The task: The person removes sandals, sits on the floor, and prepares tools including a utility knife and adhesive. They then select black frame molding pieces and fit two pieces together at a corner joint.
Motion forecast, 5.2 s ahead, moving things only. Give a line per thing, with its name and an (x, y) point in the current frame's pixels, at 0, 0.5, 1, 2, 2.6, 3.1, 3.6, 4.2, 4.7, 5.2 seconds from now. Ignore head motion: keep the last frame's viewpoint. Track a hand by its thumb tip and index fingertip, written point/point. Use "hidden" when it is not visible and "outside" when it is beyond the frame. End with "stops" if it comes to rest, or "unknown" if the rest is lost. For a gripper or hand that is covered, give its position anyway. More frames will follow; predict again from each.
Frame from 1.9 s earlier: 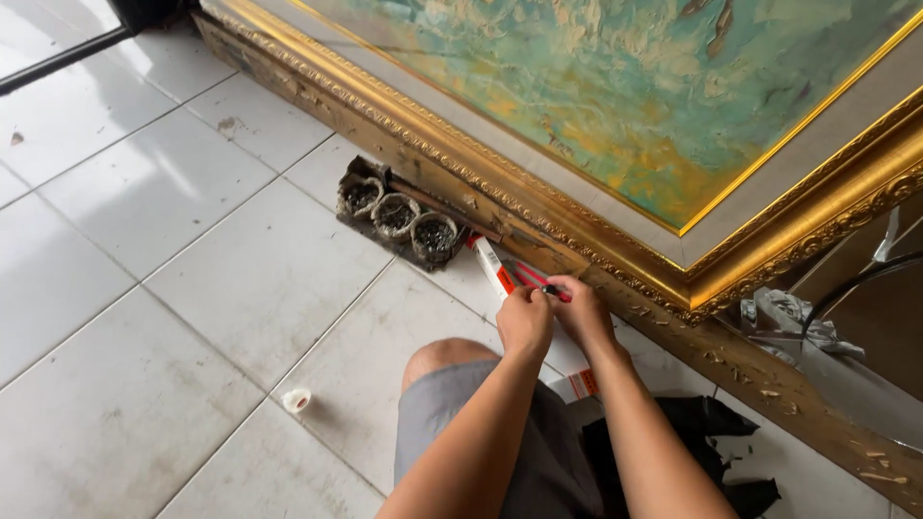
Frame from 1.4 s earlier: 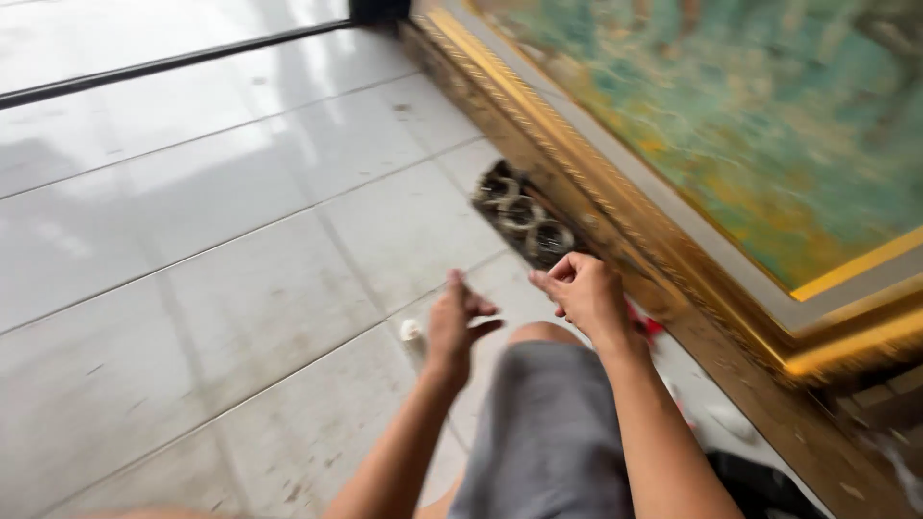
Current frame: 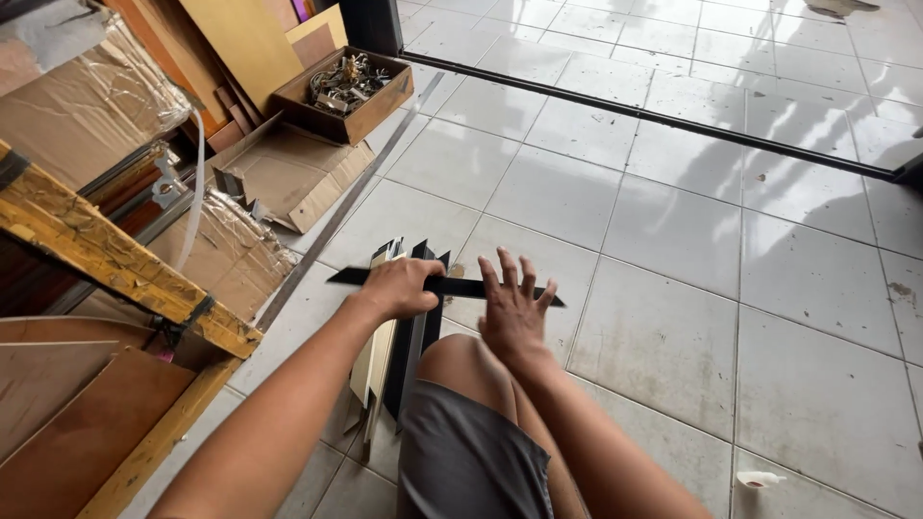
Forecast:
black mitred frame molding: (447, 287) (493, 264) (490, 267) (463, 269) (460, 269) (583, 289) (616, 301) (621, 304) (590, 302) (588, 300)
black frame molding with peeling film: hidden hidden hidden hidden hidden (500, 187) (665, 278) (730, 297) (717, 320) (707, 313)
black L-profile frame molding: (407, 339) (419, 306) (426, 319) (421, 302) stops
cream frame molding: (381, 350) (381, 350) (381, 350) (401, 329) (404, 301) stops
left hand: (425, 295)/(443, 273) (433, 330)/(424, 310) (433, 325)/(413, 300) (383, 330)/(381, 320) (400, 342)/(375, 324) (510, 205)/(507, 202) (662, 291)/(667, 285) (663, 367)/(681, 353) (668, 358)/(671, 341) (693, 334)/(683, 334)
right hand: (484, 314)/(488, 258) (491, 303)/(508, 301) (488, 301)/(505, 297) (443, 295)/(466, 283) (444, 297)/(467, 284) (573, 311)/(590, 306) (660, 358)/(672, 346) (734, 347)/(728, 346) (695, 364)/(699, 363) (694, 354)/(688, 349)

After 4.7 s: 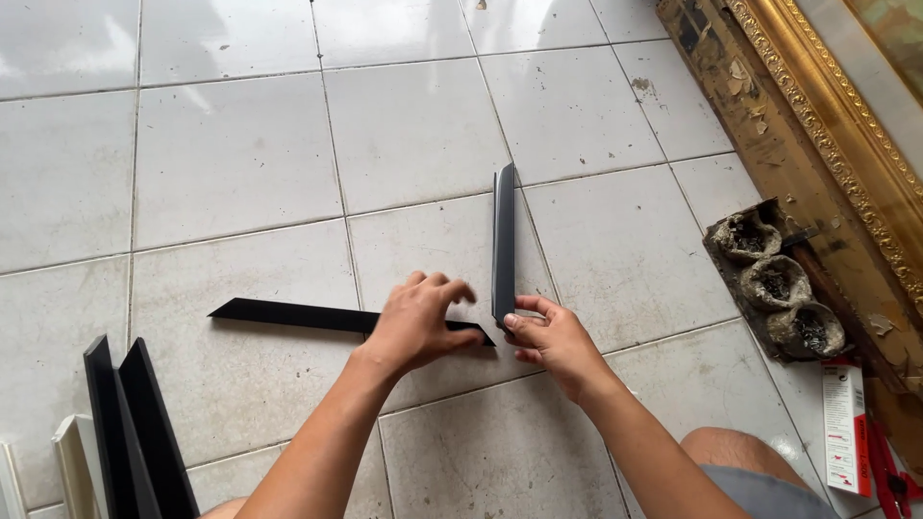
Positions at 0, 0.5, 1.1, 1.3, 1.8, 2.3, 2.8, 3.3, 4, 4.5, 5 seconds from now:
black frame molding with peeling film: (505, 245) (490, 252) (487, 248) (488, 249) stops
left hand: (476, 335)/(471, 303) (486, 296)/(479, 286) (483, 301)/(476, 285) (481, 301)/(476, 299) (471, 293)/(471, 311) (477, 301)/(471, 313) (483, 301)/(486, 275) (486, 300)/(476, 275) (488, 301)/(478, 276) (486, 292)/(475, 273) (488, 287)/(476, 274)
right hand: (507, 318)/(511, 302) (499, 319)/(492, 302) (497, 326)/(495, 309) (494, 325)/(491, 311) (487, 323)/(484, 328) (484, 322)/(482, 326) (490, 315)/(485, 313) (490, 320)/(496, 327) (496, 311)/(501, 320) (511, 307)/(510, 309) (488, 326)/(507, 347)

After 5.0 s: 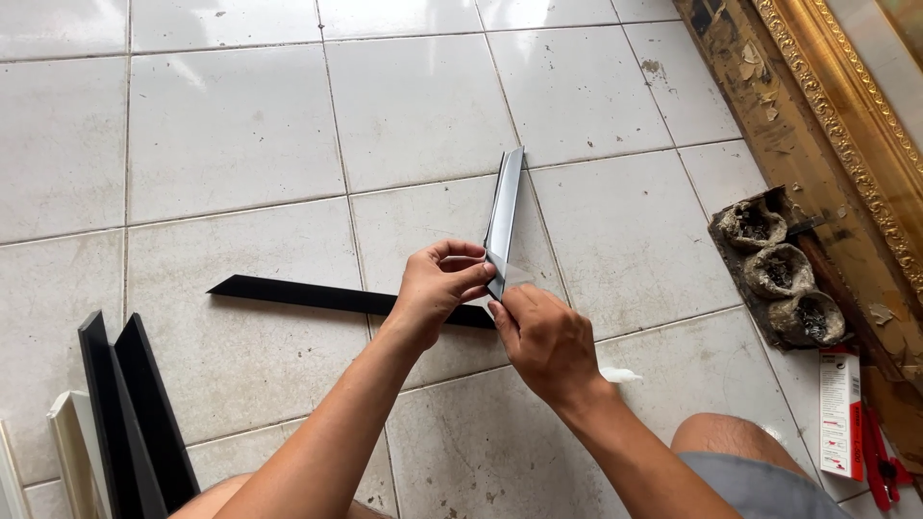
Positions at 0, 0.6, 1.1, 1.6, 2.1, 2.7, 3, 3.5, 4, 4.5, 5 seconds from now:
left hand: (496, 265)/(483, 253) (503, 280)/(495, 264) (471, 327)/(468, 304) (472, 331)/(471, 309) (476, 331)/(469, 310) (472, 328)/(473, 310) (472, 329)/(473, 309) (488, 331)/(484, 305) (474, 312)/(474, 287) (465, 319)/(466, 293) (467, 332)/(468, 305)
right hand: (495, 304)/(513, 326) (512, 283)/(508, 301) (507, 299)/(516, 298) (501, 306)/(509, 315) (500, 303)/(507, 324) (500, 303)/(508, 324) (499, 303)/(509, 325) (496, 276)/(520, 320) (502, 302)/(513, 330) (529, 277)/(532, 325) (506, 304)/(510, 337)

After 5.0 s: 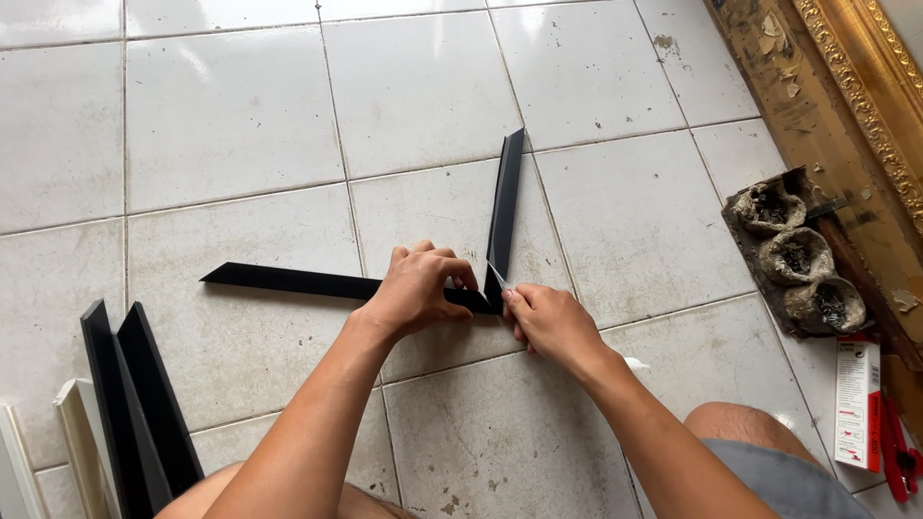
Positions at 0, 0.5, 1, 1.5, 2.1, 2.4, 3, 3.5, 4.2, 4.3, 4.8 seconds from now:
black frame molding with peeling film: (503, 219) (503, 220) (502, 220) (500, 219) (497, 217) (497, 218) (496, 220) (490, 214) stops
small white glue bottle: (635, 365) (635, 365) (635, 365) (635, 365) (635, 365) (635, 365) (635, 365) (635, 365) (635, 365) (643, 372) (569, 323)
left hand: (468, 322)/(469, 294) (476, 320)/(475, 294) (474, 316)/(477, 291) (477, 315)/(470, 295) (476, 317)/(496, 281) (478, 317)/(497, 289) (478, 320)/(498, 292) (480, 313)/(501, 286) stops
right hand: (507, 294)/(512, 327) (504, 293)/(511, 324) (506, 298)/(515, 326) (498, 296)/(514, 324) (500, 304)/(512, 324) (501, 310)/(511, 320) (491, 288)/(504, 329) (536, 299)/(543, 321) (618, 383)/(606, 337) (613, 376)/(603, 347) (545, 330)/(543, 308)

